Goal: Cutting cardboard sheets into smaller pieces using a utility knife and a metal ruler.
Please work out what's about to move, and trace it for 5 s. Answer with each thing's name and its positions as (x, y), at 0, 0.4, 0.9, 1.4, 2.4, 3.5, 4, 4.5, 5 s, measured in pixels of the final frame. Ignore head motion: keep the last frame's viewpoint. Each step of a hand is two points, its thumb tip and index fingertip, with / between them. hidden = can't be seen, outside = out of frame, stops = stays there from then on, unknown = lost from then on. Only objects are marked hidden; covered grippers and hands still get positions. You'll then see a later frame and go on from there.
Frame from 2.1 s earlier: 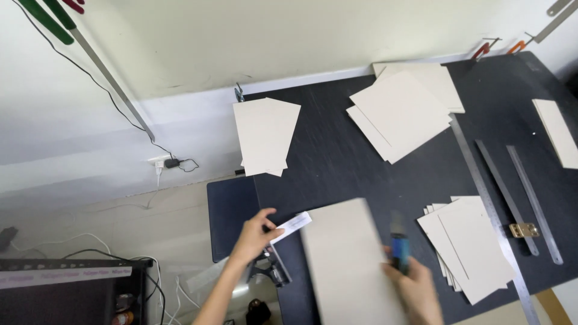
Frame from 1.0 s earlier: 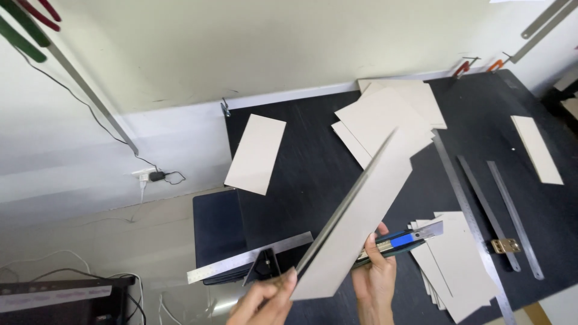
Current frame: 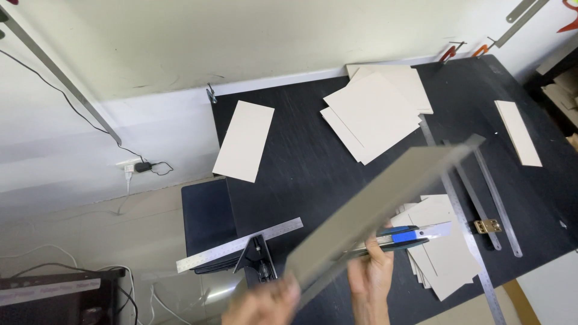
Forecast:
blue utility knife: (402, 238) (375, 256) (347, 246) (312, 258) (282, 251) (318, 294) outside outside (309, 287)
metal ruler with black clamp stop: (241, 245) (241, 245) (223, 260) (205, 263) (202, 261) outside outside outside outside
narrow cardboard sheet: (384, 230) (321, 243) (310, 264) (281, 282) (272, 288) (274, 296) (274, 293) (281, 297) (269, 272)
narrow cardboard sheet: (366, 212) (246, 139) (245, 148) stops
left hand: (292, 285)/(296, 285) (220, 161)/(202, 158) (260, 242)/(241, 232) (233, 247)/(220, 260) (242, 245)/(233, 248) outside outside outside (256, 308)/(247, 311)
right hand: (369, 232)/(384, 221) (351, 254)/(355, 246) (339, 255)/(339, 245) (310, 268)/(312, 257) (298, 275)/(286, 240) (305, 322)/(326, 280) outside outside (292, 302)/(313, 292)

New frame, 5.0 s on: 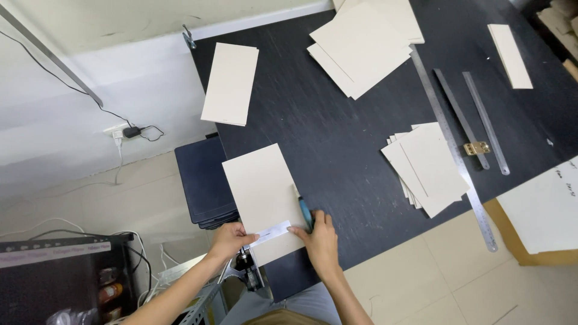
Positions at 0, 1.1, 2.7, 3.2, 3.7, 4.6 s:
blue utility knife: (306, 214) (309, 250) (366, 54) (376, 50) (382, 135) (319, 167)
metal ruler with black clamp stop: (230, 250) (229, 248) hidden hidden (235, 201) (224, 197)
narrow cardboard sheet: (266, 203) (251, 83) stops
wide cardboard sheet: (359, 45) (359, 45) (362, 32) (362, 22) (324, 123) (296, 212)
left hand: (258, 237)/(250, 241) (268, 243)/(282, 223) unknown
right hand: (291, 227)/(311, 218) (314, 269)/(313, 241) (360, 62)/(366, 65) (356, 47)/(369, 55) (361, 141)/(365, 131) (313, 180)/(319, 176)

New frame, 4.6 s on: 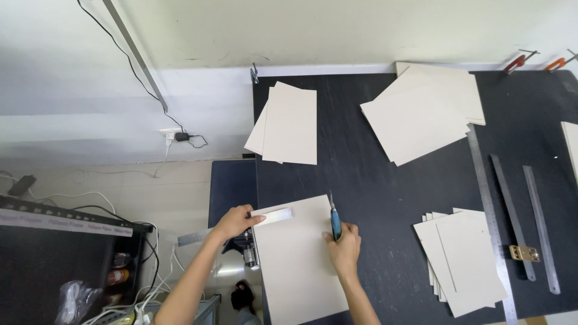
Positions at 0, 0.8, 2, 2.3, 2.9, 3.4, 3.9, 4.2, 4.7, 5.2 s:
blue utility knife: (335, 222) (336, 247) (327, 275) (328, 274) (329, 276) outside outside (372, 300) (326, 214) (334, 229)
metal ruler with black clamp stop: (237, 227) (230, 223) (229, 225) (229, 261) (233, 319) (231, 319) (241, 321) (248, 312) (231, 261) (226, 237)
wide cardboard sheet: (301, 262) (295, 269) (293, 270) (293, 270) (293, 270) (293, 270) (293, 270) (306, 253) (301, 291) (289, 285)
left hand: (265, 217)/(253, 222) (272, 220)/(257, 206) (270, 226)/(265, 201) (263, 261)/(248, 247) (274, 317)/(267, 306) (276, 314)/(264, 310) (276, 318)/(270, 306) (281, 302)/(264, 320) (257, 263)/(247, 249) (265, 239)/(250, 226)
right hand: (326, 234)/(333, 231) (323, 248)/(328, 249) (308, 288)/(335, 258) (310, 294)/(332, 263) (313, 295)/(334, 266) outside/(310, 323) outside (343, 300)/(363, 296) (330, 223)/(323, 208) (327, 242)/(334, 230)

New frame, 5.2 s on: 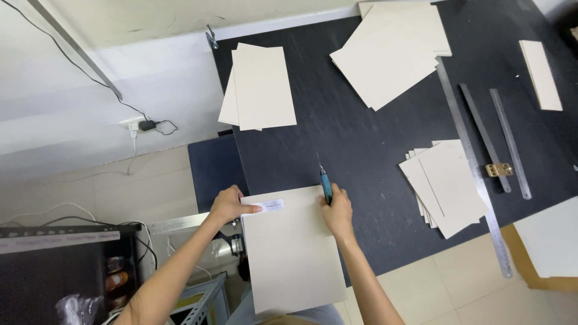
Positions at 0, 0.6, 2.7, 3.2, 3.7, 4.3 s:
blue utility knife: (326, 186) (332, 185) (413, 91) (408, 96) (437, 96) (376, 187)
metal ruler with black clamp stop: (219, 217) (218, 217) hidden hidden hidden (236, 224)
wide cardboard sheet: (293, 248) (292, 248) (293, 90) stops
wide cardboard sheet: (383, 67) (383, 67) (383, 67) (388, 62) (406, 64) (331, 218)
right hand: (322, 200)/(326, 187) (322, 199)/(323, 191) (395, 98)/(407, 101) (392, 93)/(406, 104) (417, 95)/(424, 94) (367, 196)/(365, 191)

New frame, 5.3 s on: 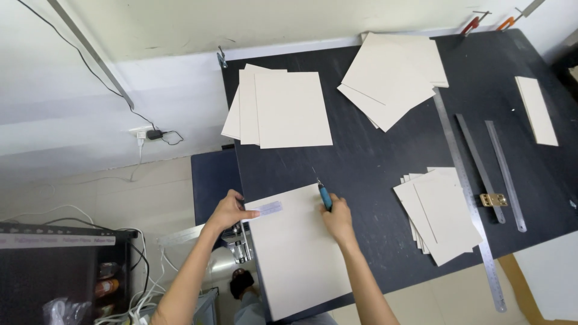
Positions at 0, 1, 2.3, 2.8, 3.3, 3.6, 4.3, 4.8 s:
blue utility knife: (325, 197) (323, 195) (308, 217) (311, 210) (276, 202) (282, 213) (315, 240) (311, 247)
metal ruler with black clamp stop: (222, 226) (216, 228) (214, 211) (210, 203) (209, 203) (209, 202) (226, 280) (221, 261)
wide cardboard sheet: (298, 251) (291, 250) (278, 228) stops
left hand: (258, 217)/(242, 202) (250, 218)/(241, 205) (249, 200)/(230, 181) (251, 197)/(238, 186) (253, 195)/(238, 187) (253, 195)/(237, 183) (267, 273)/(259, 253) (267, 252)/(253, 236)
right hand: (322, 207)/(326, 197) (313, 203)/(317, 195) (309, 229)/(314, 206) (303, 223)/(314, 207) (282, 219)/(278, 194) (284, 227)/(284, 201) (299, 265)/(321, 227) (299, 268)/(315, 233)

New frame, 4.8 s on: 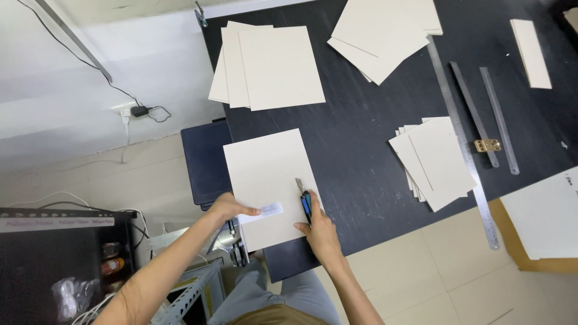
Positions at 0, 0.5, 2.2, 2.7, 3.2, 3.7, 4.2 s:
blue utility knife: (307, 205) (291, 225) (376, 46) (384, 41) (381, 128) (332, 191) (299, 153)
metal ruler with black clamp stop: (219, 227) (218, 225) hidden hidden (242, 203) (211, 197) (211, 182)
medium cardboard sheet: (379, 23) (379, 23) (378, 14) (372, 21) (362, 92) (281, 202) (278, 203)
right hand: (297, 226)/(311, 191) (291, 238)/(297, 212) (364, 45)/(378, 48) (370, 52)/(385, 49) (371, 125)/(377, 125) (329, 198)/(335, 198) (296, 164)/(298, 155)

